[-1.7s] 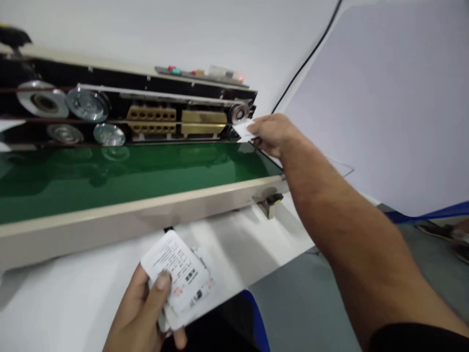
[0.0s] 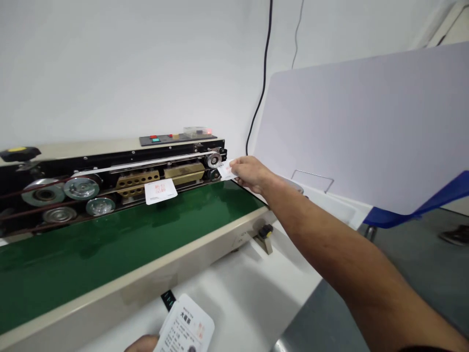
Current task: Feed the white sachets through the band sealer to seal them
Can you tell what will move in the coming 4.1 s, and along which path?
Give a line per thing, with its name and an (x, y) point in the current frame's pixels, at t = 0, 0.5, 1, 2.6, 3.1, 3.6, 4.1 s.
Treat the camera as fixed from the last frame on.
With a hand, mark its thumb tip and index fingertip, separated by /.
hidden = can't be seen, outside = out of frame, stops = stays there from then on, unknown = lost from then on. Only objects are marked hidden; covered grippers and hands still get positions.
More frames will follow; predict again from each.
stack of white sachets: hidden outside outside outside outside (169, 320) (161, 338)
white sachet with red print: (227, 170) (198, 191) stops
white sachet with red print: hidden (157, 339) (166, 331) (214, 175) (193, 185) stops
right hand: (224, 164)/(227, 171) (194, 281)/(208, 253) (193, 303)/(200, 309) (217, 172)/(221, 165) (166, 340)/(177, 345) (181, 338)/(180, 329) outside/(167, 340)

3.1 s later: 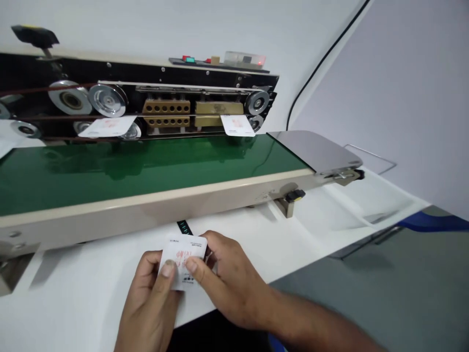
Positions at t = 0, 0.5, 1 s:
stack of white sachets: (182, 262) (194, 243) (187, 253)
left hand: (170, 259)/(173, 261) (173, 261)/(175, 270) (184, 264)/(189, 258)
right hand: (192, 256)/(200, 262) (205, 258)/(203, 252) (192, 267)/(192, 256)

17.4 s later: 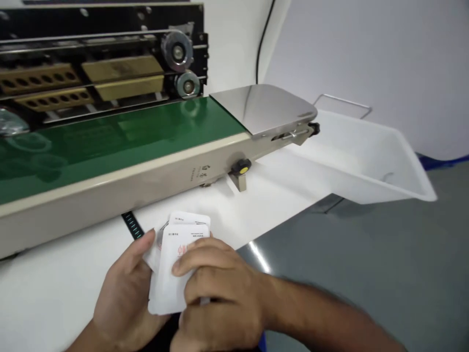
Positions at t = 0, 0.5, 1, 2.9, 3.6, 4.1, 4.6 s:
fanned bunch of white sachets: (178, 254) (151, 259) (163, 263) (109, 257) hidden hidden (136, 256)
white sachet with red print: (180, 268) (165, 275) (215, 226) (115, 71) stops
white sachet with red print: hidden hidden (170, 275) (131, 257) (181, 127) (224, 63) (185, 79)
left hand: (162, 227)/(189, 232) (167, 254)/(168, 225) (166, 249)/(178, 240) (114, 248)/(121, 214) unknown
right hand: (177, 339)/(197, 331) (171, 272)/(186, 243) (229, 204)/(229, 201) (143, 165)/(162, 142) (212, 167)/(203, 175) (232, 61)/(239, 65) (187, 77)/(191, 86)

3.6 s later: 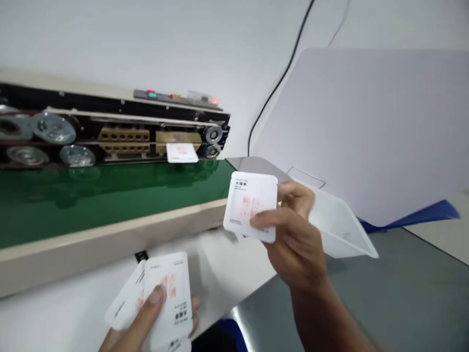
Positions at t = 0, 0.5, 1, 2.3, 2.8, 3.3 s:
fanned bunch of white sachets: hidden hidden (155, 303) hidden hidden (160, 314)
white sachet with red print: (251, 205) (246, 153) (213, 149) (163, 152) stops
white sachet with red print: hidden hidden (175, 282) (206, 264) (244, 154) (214, 148)
right hand: (248, 223)/(252, 231) (248, 151)/(254, 155) (214, 148)/(217, 155) (206, 267)/(218, 225) (247, 152)/(245, 148) (221, 148)/(233, 138)

